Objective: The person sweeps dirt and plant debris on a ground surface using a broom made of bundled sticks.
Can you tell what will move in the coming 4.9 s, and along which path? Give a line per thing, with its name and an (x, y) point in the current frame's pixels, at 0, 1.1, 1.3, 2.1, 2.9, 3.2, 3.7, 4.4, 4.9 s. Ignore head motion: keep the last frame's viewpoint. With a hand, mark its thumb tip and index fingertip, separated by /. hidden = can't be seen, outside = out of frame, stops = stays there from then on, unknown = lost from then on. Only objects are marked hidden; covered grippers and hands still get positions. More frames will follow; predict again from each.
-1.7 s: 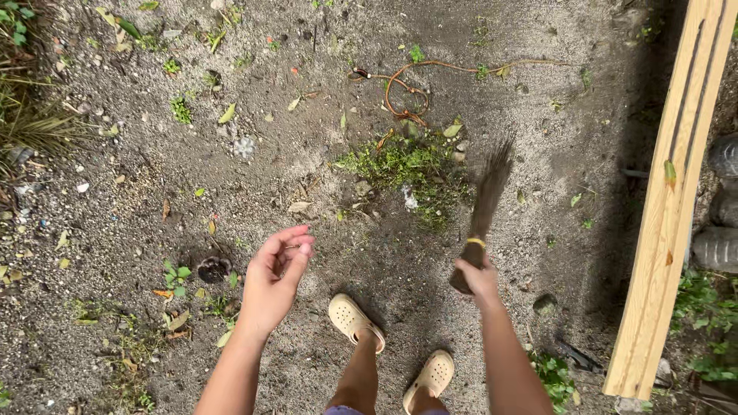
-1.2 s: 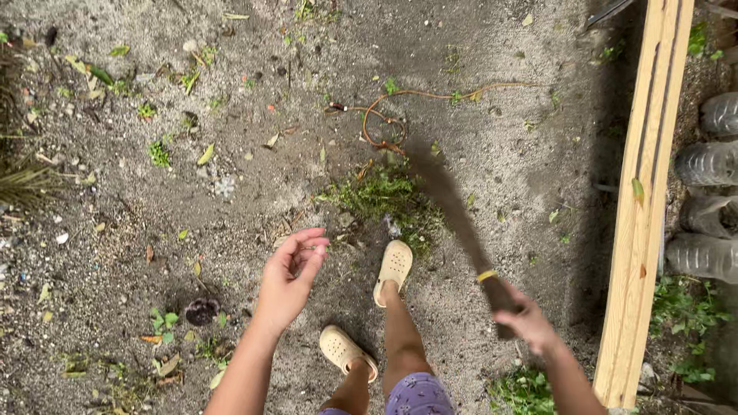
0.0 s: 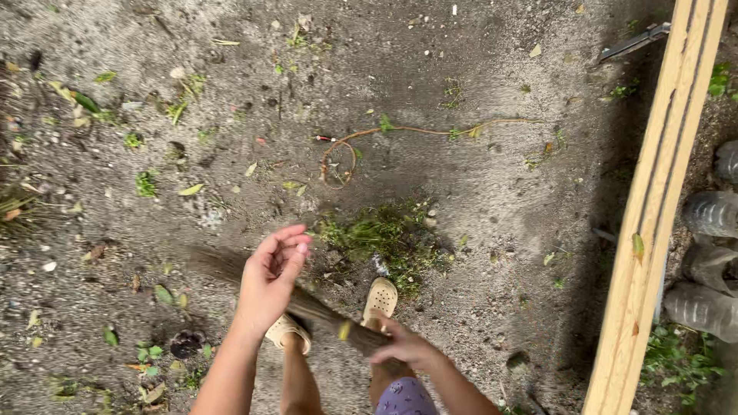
stick broom with yellow band: (309, 309) (258, 244) (106, 303) (141, 369) (150, 376) (238, 346) outside outside outside
left hand: (304, 251)/(303, 228) (102, 302)/(107, 279) (72, 316)/(78, 292) (58, 360)/(61, 336) outside outside outside outside outside
right hand: (378, 364)/(377, 316) (243, 298)/(255, 282) (195, 345)/(203, 301) outside/(203, 372) outside/(188, 402) outside/(257, 377) outside outside outside

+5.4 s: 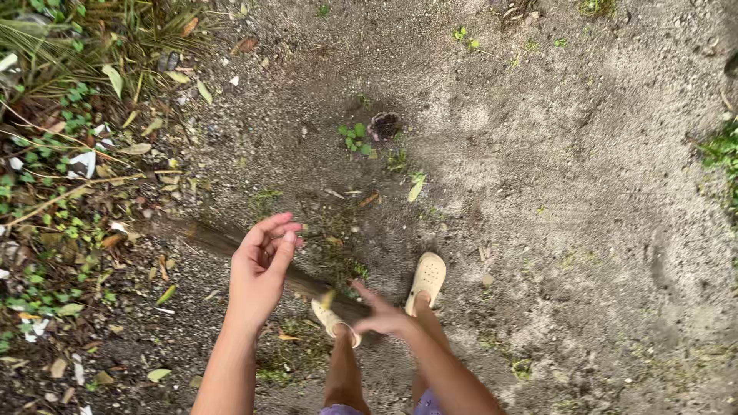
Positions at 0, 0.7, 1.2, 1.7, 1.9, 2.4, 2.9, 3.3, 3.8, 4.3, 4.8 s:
stick broom with yellow band: (295, 279) (252, 332) (285, 312) (505, 288) (468, 291) (598, 373) (334, 390) (498, 410) outside outside outside
left hand: (290, 240)/(289, 219) (222, 282)/(223, 258) (222, 294)/(224, 272) (273, 290)/(277, 268) (317, 301)/(320, 277) (392, 356)/(393, 333) (360, 401)/(360, 377) outside outside outside outside
right hand: (356, 328)/(356, 291) (320, 389)/(326, 334) (272, 389)/(287, 353) (492, 346)/(506, 327) (425, 332)/(436, 315) outside/(601, 411) outside/(389, 413) outside outside outside outside

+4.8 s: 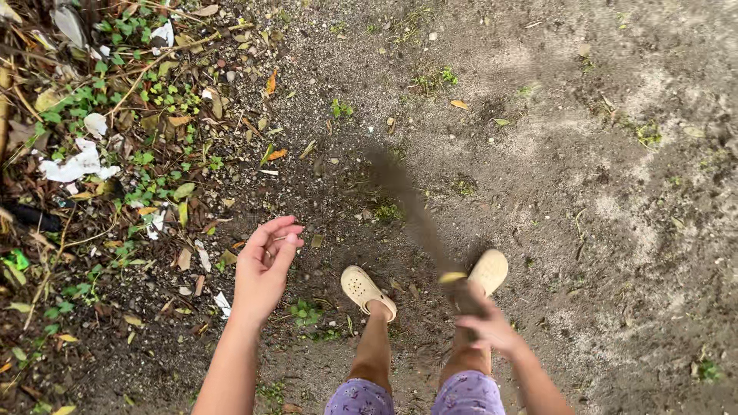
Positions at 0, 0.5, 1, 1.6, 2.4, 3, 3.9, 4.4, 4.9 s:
stick broom with yellow band: (429, 240) (316, 282) (453, 243) (538, 170) (580, 86) (454, 54) outside outside outside
left hand: (293, 239)/(292, 220) (298, 254)/(298, 234) (301, 262)/(300, 241) (287, 178)/(287, 159) (345, 68)/(340, 53) (322, 8)/outside outside outside outside
right hand: (457, 321)/(468, 285) (345, 344)/(354, 316) (430, 279)/(437, 276) (527, 216)/(540, 198) (546, 123)/(561, 117) (500, 117)/(503, 91) outside (366, 10)/outside outside

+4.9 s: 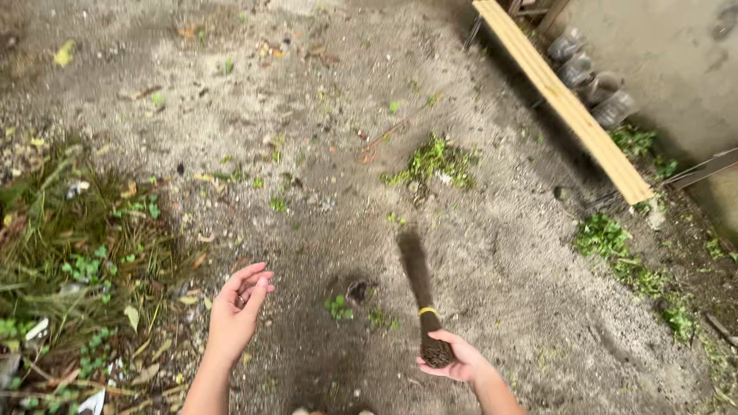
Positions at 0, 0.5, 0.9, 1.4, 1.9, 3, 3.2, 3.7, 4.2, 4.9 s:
stick broom with yellow band: (422, 295) (459, 227) (445, 161) (430, 108) (413, 109) (268, 195) (335, 149) (282, 175) (296, 145) (395, 67)
left hand: (262, 284)/(262, 267) (267, 162)/(268, 152) (297, 92)/(298, 84) (314, 56)/(311, 52) (285, 94)/(283, 92) (255, 104)/(252, 102) (246, 101)/(243, 99) (246, 111)/(242, 110) (240, 125)/(236, 124) (249, 91)/(246, 90)
right hand: (433, 335)/(426, 343) (462, 222)/(458, 228) (451, 163)/(445, 169) (428, 121)/(429, 134) (409, 127)/(416, 131) (289, 201)/(285, 205) (361, 169)/(363, 160) (317, 178)/(321, 189) (301, 168)/(306, 172) (394, 85)/(400, 87)

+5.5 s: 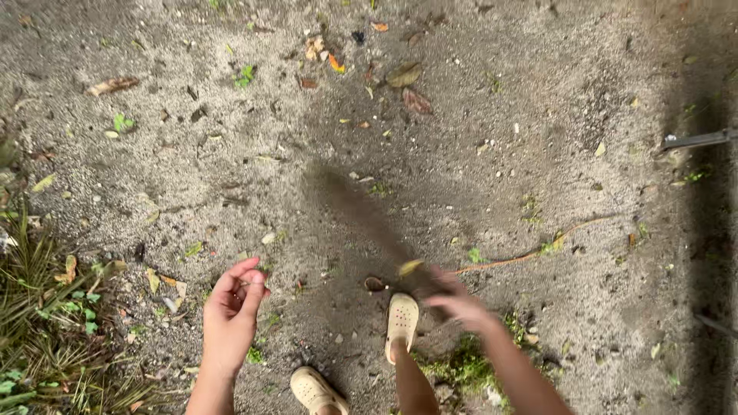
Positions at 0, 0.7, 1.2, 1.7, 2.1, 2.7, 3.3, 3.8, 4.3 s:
stick broom with yellow band: (383, 237) (340, 255) (460, 259) (511, 224) (252, 267) (134, 304) (161, 350) (268, 235) (136, 350)
left hand: (261, 281)/(258, 261) (304, 263)/(301, 245) (345, 251)/(343, 234) (288, 261)/(287, 244) (148, 310)/(147, 291) (14, 361)/(13, 339) outside outside outside
right hand: (427, 304)/(434, 271) (404, 314)/(397, 274) (432, 318)/(442, 290) (498, 263)/(504, 253) (298, 321)/(304, 293) (169, 358)/(175, 327) (160, 414)/(181, 389) (270, 300)/(283, 259) (207, 391)/(201, 338)

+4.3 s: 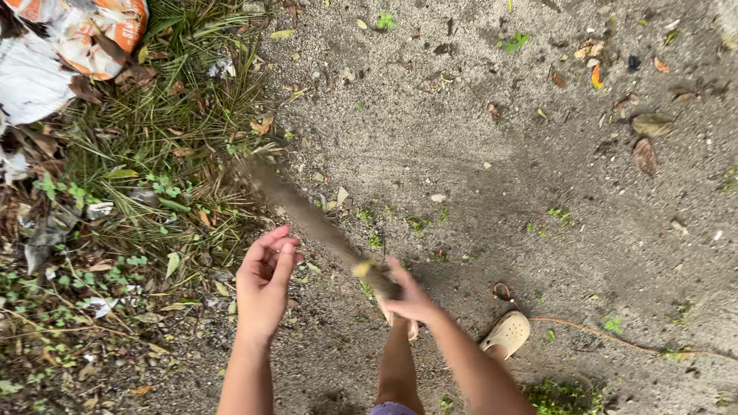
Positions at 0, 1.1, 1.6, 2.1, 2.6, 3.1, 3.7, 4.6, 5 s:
stick broom with yellow band: (330, 236) (501, 199) outside (577, 163) outside (718, 127) (557, 114) outside outside
left hand: (290, 249)/(288, 229) (479, 181)/(478, 158) (707, 135)/(703, 120) outside/(730, 121) (717, 87)/(709, 74) (733, 25)/(723, 14) (732, 2)/outside outside outside
right hand: (380, 308)/(382, 259) (501, 276)/(490, 270) outside (607, 231)/(593, 198) (692, 182)/(689, 187) (719, 189)/(723, 170) (593, 174)/(582, 153) outside outside

